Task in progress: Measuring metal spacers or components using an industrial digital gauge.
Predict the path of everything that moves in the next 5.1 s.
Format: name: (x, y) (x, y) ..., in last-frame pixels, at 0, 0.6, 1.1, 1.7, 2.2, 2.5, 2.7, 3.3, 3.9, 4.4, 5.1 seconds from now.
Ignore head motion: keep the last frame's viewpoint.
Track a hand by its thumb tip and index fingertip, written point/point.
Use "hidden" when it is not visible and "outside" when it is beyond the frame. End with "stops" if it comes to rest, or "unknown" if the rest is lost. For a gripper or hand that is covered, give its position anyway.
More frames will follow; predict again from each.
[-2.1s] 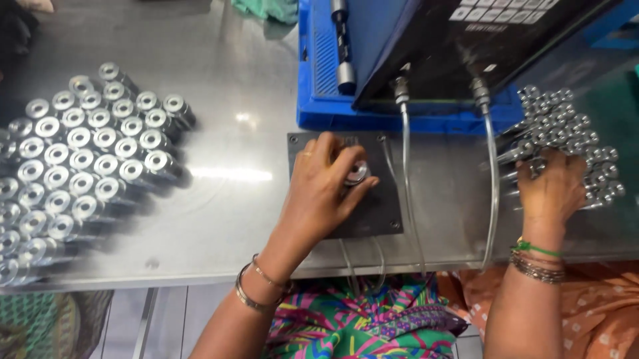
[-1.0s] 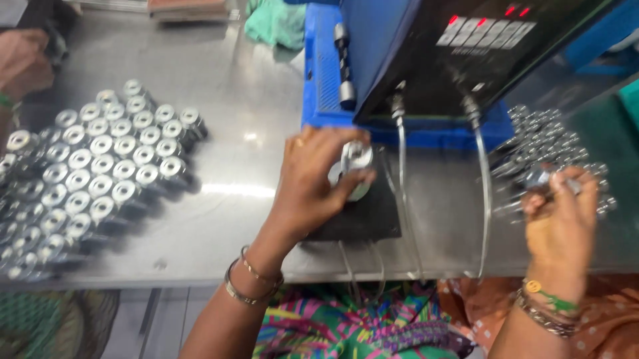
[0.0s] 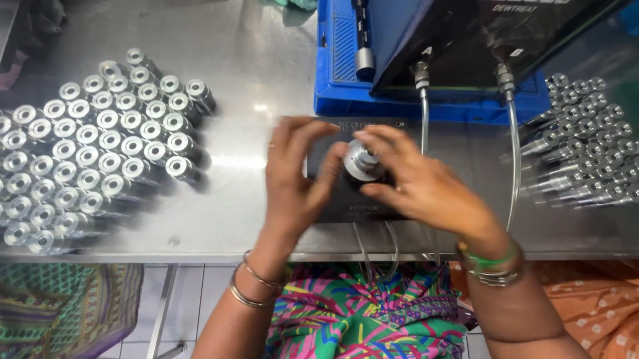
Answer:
shiny steel spacer: (366, 161) (388, 165) (386, 159) (269, 144) (218, 147) stops
shiny steel spacer: hidden (562, 189) (547, 202) (386, 163) (365, 161) (387, 156) (390, 154) (399, 159) (379, 129) (235, 150) (241, 141)
shiny steel spacer: hidden hidden hidden hidden hidden hidden hidden (537, 166) (465, 164) (377, 164) (398, 165)
left hand: (344, 148)/(331, 131) (388, 183)/(403, 154) (388, 179)/(392, 144) (287, 150)/(272, 123) (283, 142)/(270, 128) (396, 160)/(381, 134) (400, 162)/(391, 138) (402, 173)/(410, 147) (397, 142)/(387, 95) (244, 157)/(236, 138) (396, 175)/(406, 149)
right hand: (366, 190)/(361, 135) (537, 196)/(577, 182) (521, 198)/(545, 188) (367, 178)/(370, 137) (353, 179)/(349, 133) (412, 160)/(421, 123) (554, 133)/(563, 119) (517, 166)/(540, 150) (437, 177)/(448, 140) (363, 179)/(362, 137) (560, 180)/(583, 169)

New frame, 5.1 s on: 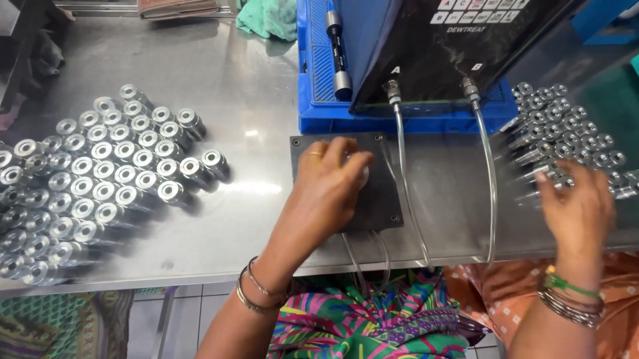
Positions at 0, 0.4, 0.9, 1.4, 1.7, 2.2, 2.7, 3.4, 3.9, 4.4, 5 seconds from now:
shiny steel spacer: (357, 170) (360, 169) (360, 169) (360, 169) (362, 168) (359, 158) (223, 209) (189, 205) stops
shiny steel spacer: hidden (560, 195) (560, 195) (560, 195) (556, 202) (515, 166) (343, 168) (373, 167) (364, 178) (366, 167) (211, 186)
shiny steel spacer: hidden hidden hidden hidden hidden hidden hidden (549, 181) (542, 183) (546, 180) (359, 168)
left hand: (366, 181)/(372, 156) outside outside/(574, 354) (398, 182)/(395, 153) (376, 178)/(372, 155) (377, 170)/(361, 141) (242, 209)/(224, 196) (373, 184)/(374, 159) (359, 195)/(372, 163) (371, 183)/(370, 153) (231, 200)/(232, 180)
right hand: (532, 178)/(552, 167) (546, 203)/(576, 195) (544, 208)/(572, 197) (540, 207)/(572, 191) (536, 203)/(563, 192) (489, 175)/(506, 147) (335, 183)/(336, 147) (539, 190)/(567, 169) (527, 187)/(554, 173) (525, 180)/(548, 161) (347, 181)/(347, 145)

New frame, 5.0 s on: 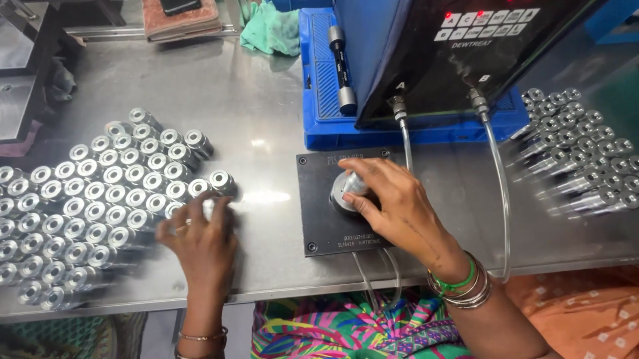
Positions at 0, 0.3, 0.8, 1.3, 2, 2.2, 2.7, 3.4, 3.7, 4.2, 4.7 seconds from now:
shiny steel spacer: (210, 208) (193, 203) stops
shiny steel spacer: (355, 184) (350, 186) (343, 178) (362, 178) (362, 178) (363, 182) (260, 184) (215, 206) stops
shiny steel spacer: hidden hidden hidden (531, 158) (539, 169) (552, 180) (360, 181) (357, 185) (363, 180) (355, 177) (354, 182)
left hand: (231, 220)/(231, 200) (276, 180)/(265, 172) (381, 158)/(368, 145) (368, 187)/(369, 171) (371, 195)/(370, 165) (372, 196)/(367, 167) (279, 188)/(265, 169) (335, 184)/(322, 168) (385, 185)/(372, 165) (369, 186)/(365, 165) (366, 195)/(360, 163)
right hand: (345, 198)/(343, 161) (342, 204)/(339, 160) (344, 200)/(334, 161) (521, 157)/(548, 136) (521, 167)/(545, 155) (535, 171)/(553, 156) (347, 193)/(348, 161) (367, 187)/(367, 152) (538, 134)/(560, 115) (513, 155)/(531, 133) (503, 158)/(527, 143)

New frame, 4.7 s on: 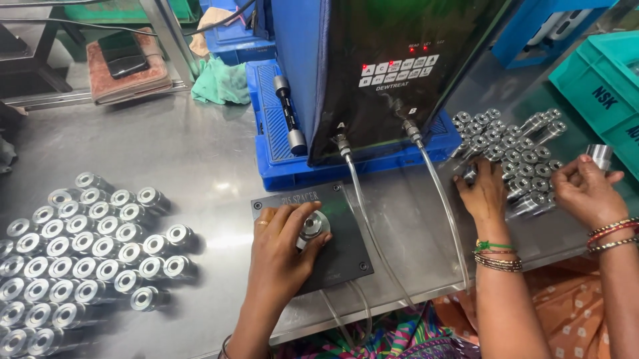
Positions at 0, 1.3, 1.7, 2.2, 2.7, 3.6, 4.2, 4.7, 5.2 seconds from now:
shiny steel spacer: (312, 225) (169, 248) (173, 243) stops
shiny steel spacer: (469, 175) (306, 225) (312, 224) (320, 229) (311, 226) (196, 247) stops
shiny steel spacer: hidden hidden hidden hidden (487, 191) (361, 220) (289, 234) (309, 227) (311, 231)
left hand: (327, 235)/(316, 205) (218, 245)/(203, 236) (334, 236)/(309, 210) (322, 245)/(333, 214) (324, 241)/(317, 208) (222, 252)/(220, 230) (238, 239)/(232, 227) (328, 232)/(323, 208) (322, 242)/(322, 212)
right hand: (457, 177)/(474, 162) (299, 246)/(285, 208) (443, 165)/(455, 146) (477, 191)/(499, 166) (475, 193)/(493, 175) (365, 225)/(367, 191) (302, 247)/(288, 209) (490, 204)/(512, 186) (498, 202)/(519, 185)

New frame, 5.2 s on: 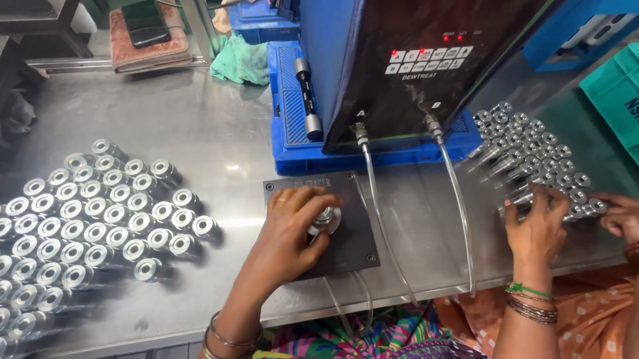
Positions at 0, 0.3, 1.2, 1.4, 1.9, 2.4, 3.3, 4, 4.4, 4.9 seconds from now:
shiny steel spacer: (323, 214) (321, 212) (218, 246) (165, 269) (164, 257) stops
shiny steel spacer: (519, 202) (514, 208) (317, 207) (309, 214) (315, 207) (332, 216) (267, 178) (213, 230) (190, 252) (190, 252)
shiny steel spacer: hidden hidden hidden hidden hidden (495, 211) (353, 204) (306, 218) (322, 199) (330, 202)
left hand: (330, 229)/(332, 199) (332, 226)/(327, 196) (238, 252)/(223, 229) (200, 276)/(189, 258) (318, 220)/(296, 201) (339, 229)/(343, 215) (302, 195)/(278, 158) (245, 231)/(231, 220) (344, 201)/(324, 181) (343, 212)/(339, 193)
right hand: (507, 205)/(530, 189) (499, 209)/(522, 197) (310, 222)/(309, 187) (307, 224)/(300, 191) (389, 190)/(393, 169) (481, 218)/(508, 203) (356, 215)/(358, 178) (312, 234)/(303, 193) (421, 178)/(424, 162) (479, 194)/(501, 180)

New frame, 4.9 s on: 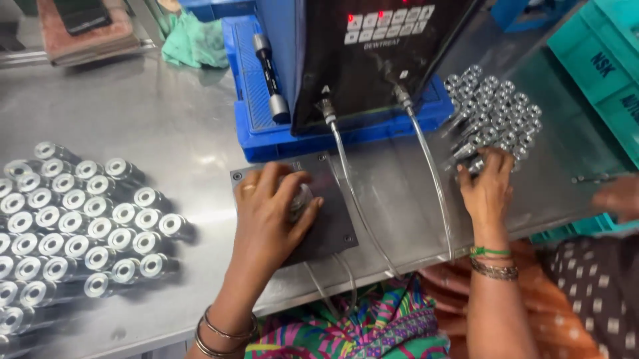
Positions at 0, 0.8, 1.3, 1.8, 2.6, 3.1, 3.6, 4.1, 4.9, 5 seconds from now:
shiny steel spacer: (298, 197) (293, 197) (208, 227) (194, 236) (172, 249) stops
shiny steel spacer: (474, 166) (476, 171) (490, 172) (313, 201) (287, 202) (300, 209) (297, 201) (248, 176) (146, 205) (146, 205)
shiny steel spacer: hidden hidden hidden hidden (501, 171) (501, 171) (509, 165) (498, 170) (266, 214) (254, 213)
left hand: (317, 204)/(311, 184) (303, 215)/(299, 180) (224, 233)/(207, 211) (230, 226)/(220, 212) (281, 215)/(264, 199) (310, 214)/(313, 196) (305, 219)/(305, 188) (284, 180)/(258, 147) (253, 181)/(242, 166) (265, 185)/(257, 171)
right hand: (460, 167)/(482, 151) (461, 171)/(476, 160) (476, 168)/(492, 160) (313, 212)/(311, 179) (291, 227)/(279, 180) (489, 177)/(525, 150) (489, 170)/(524, 159) (486, 174)/(514, 159) (304, 212)/(310, 173) (281, 215)/(286, 174)

